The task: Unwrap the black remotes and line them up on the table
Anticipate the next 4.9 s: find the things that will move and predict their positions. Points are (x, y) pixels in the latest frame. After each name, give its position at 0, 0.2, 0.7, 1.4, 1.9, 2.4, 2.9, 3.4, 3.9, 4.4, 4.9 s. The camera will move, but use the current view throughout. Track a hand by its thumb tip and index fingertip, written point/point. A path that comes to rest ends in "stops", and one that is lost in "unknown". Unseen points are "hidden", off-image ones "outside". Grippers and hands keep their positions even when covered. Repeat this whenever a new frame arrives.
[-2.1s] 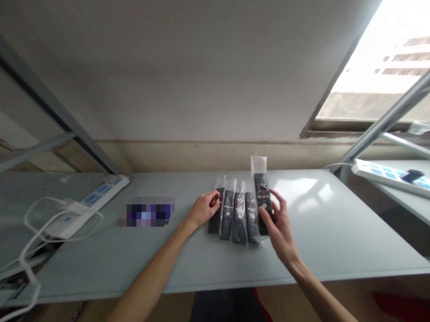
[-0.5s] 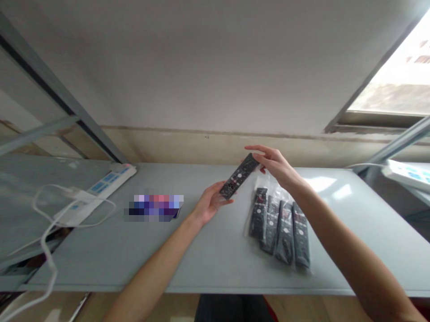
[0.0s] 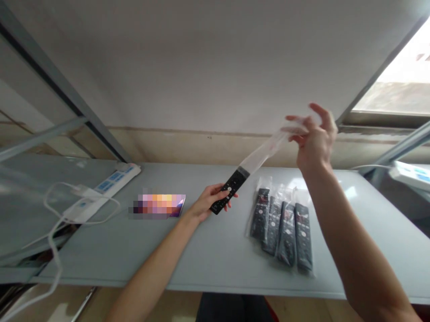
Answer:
black remote: (229, 190) (218, 190) (219, 198) (224, 216) stops
black remote: (304, 237) (304, 237) (304, 237) (304, 237) (304, 237) (304, 237) (304, 237) (304, 237) (304, 237) (321, 239) (332, 240)
clear plastic sleeve: (267, 149) (248, 156) (227, 198) (246, 182) (234, 178) (239, 185) stops
clear plastic sleeve: (303, 231) (303, 231) (303, 231) (303, 231) (303, 231) (303, 231) (303, 231) (303, 231) (303, 231) (320, 233) (331, 234)
left hand: (231, 192)/(233, 191) (228, 187)/(223, 189) (227, 194)/(225, 177) (233, 204)/(229, 182) (217, 179)/(216, 184) (215, 181)/(207, 175) (212, 179)/(206, 171) (217, 183)/(222, 182) (231, 200)/(233, 186) (229, 201)/(231, 187) (232, 194)/(233, 186)
right hand: (305, 118)/(307, 105) (283, 153)/(283, 145) (253, 202)/(243, 199) (268, 175)/(268, 168) (258, 180)/(265, 169) (264, 185)/(268, 166) (267, 183)/(268, 168) (259, 187)/(253, 177) (252, 195)/(248, 183) (291, 205)/(297, 185) (325, 230)/(335, 213)

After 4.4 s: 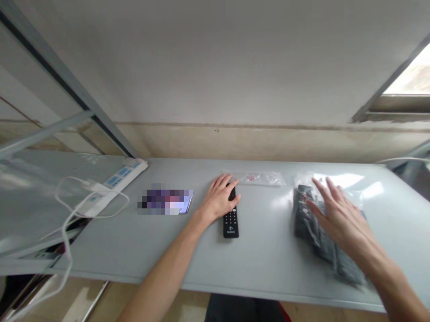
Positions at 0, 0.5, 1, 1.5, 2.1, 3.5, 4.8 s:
black remote: (365, 239) (362, 240) (336, 223) (339, 208) (258, 183) (251, 199) (243, 164)
black remote in plastic sleeve: (303, 213) (303, 213) (289, 211) (304, 198) stops
black remote in plastic sleeve: (321, 232) (321, 232) (304, 220) (321, 212) stops
black remote in plastic sleeve: (345, 257) (345, 257) (327, 229) (339, 222) stops
clear plastic sleeve: (363, 232) (361, 233) (333, 216) (334, 202) (253, 176) (244, 193) (245, 164)
left hand: (239, 196)/(241, 182) (242, 189)/(243, 181) (246, 194)/(247, 185) (243, 198)/(246, 187) (242, 200)/(249, 187) (244, 179)/(245, 176) (220, 169)/(220, 171)
right hand: (309, 201)/(315, 179) (349, 230)/(361, 211) (328, 223)/(324, 208) (334, 214)/(344, 204) (254, 190)/(255, 181) (256, 202)/(250, 197) (270, 148)/(264, 160)

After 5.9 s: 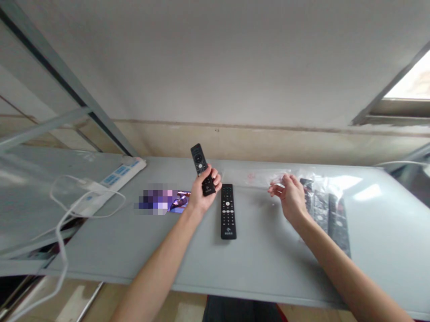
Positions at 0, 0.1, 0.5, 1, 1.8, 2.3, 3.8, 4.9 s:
black remote: (203, 169) (200, 170) (210, 170) (210, 172) (245, 187) (252, 211) (238, 215) (239, 214)
left hand: (214, 169)/(210, 170) (211, 168)/(207, 171) (221, 171)/(219, 171) (219, 171)/(218, 172) (251, 193)/(248, 202) (235, 189)/(233, 196) (248, 207)/(252, 191) (250, 209)/(252, 193)
right hand: (282, 172)/(282, 180) (282, 173)/(282, 181) (279, 172)/(281, 175) (265, 186)/(261, 170) (260, 186)/(251, 191) (249, 194)/(255, 206) (253, 196)/(246, 183) (267, 184)/(262, 178)

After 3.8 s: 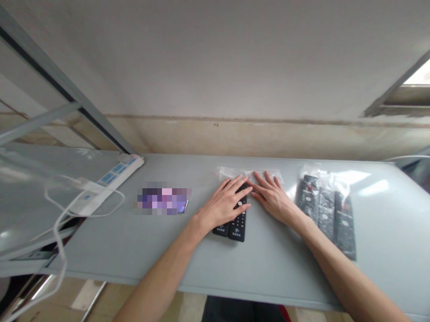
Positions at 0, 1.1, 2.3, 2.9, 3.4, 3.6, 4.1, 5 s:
left hand: (249, 206)/(253, 189) (251, 208)/(252, 191) (238, 186)/(236, 175) (232, 180)/(225, 165) (228, 178)/(222, 162) (217, 174)/(214, 160) (220, 179)/(215, 161) (225, 184)/(221, 165)
right hand: (254, 193)/(246, 180) (269, 182)/(264, 175) (268, 182)/(268, 169) (267, 182)/(272, 164) (271, 179)/(285, 161) (274, 179)/(287, 161) (278, 180)/(291, 162) (248, 200)/(237, 196)

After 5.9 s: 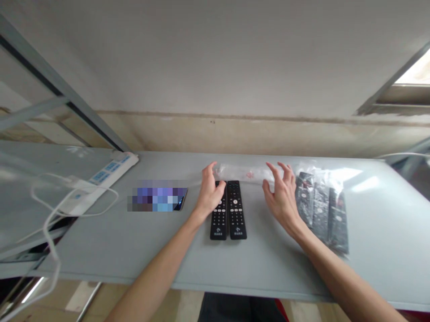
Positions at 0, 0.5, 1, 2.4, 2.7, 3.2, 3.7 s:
black remote in plastic sleeve: (305, 198) (305, 198) (304, 197) (309, 198) (320, 184) (322, 190) (309, 207)
clear plastic sleeve: (249, 174) (249, 174) (249, 174) (249, 174) (245, 178) (223, 168) (229, 171)
clear plastic sleeve: (251, 174) (251, 174) (251, 174) (251, 174) (247, 179) (225, 169) (231, 172)
left hand: (221, 183)/(217, 163) (223, 183)/(218, 165) (223, 179)/(217, 162) (225, 177)/(222, 158) (232, 179)/(231, 163) (230, 186)/(240, 184) (220, 186)/(240, 174)
right hand: (265, 181)/(264, 164) (264, 176)/(270, 158) (296, 212)/(299, 195) (317, 214)/(311, 207) (347, 172)/(343, 171) (345, 159)/(345, 158) (309, 171)/(306, 166)

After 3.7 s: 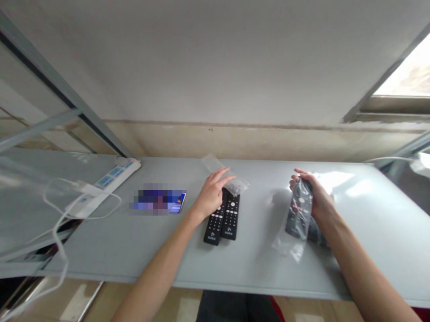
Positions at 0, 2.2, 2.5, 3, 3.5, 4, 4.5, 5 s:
black remote in plastic sleeve: (300, 208) (310, 211) (311, 213) (305, 214) (276, 197) (244, 187) stops
clear plastic sleeve: (226, 175) (251, 177) stops
clear plastic sleeve: (227, 176) (252, 177) stops
left hand: (217, 190)/(236, 178) (248, 192)/(249, 180) (228, 192)/(232, 199) (221, 189)/(225, 197) (229, 178)/(235, 184) (223, 172)/(225, 174) (229, 179)/(224, 179) (226, 175)/(226, 174)
right hand: (298, 175)/(297, 170) (304, 174)/(308, 178) (304, 174)/(306, 177) (294, 177)/(299, 180) (290, 174)/(293, 170) (272, 177)/(274, 169) (269, 177)/(266, 177) (267, 180)/(263, 185)

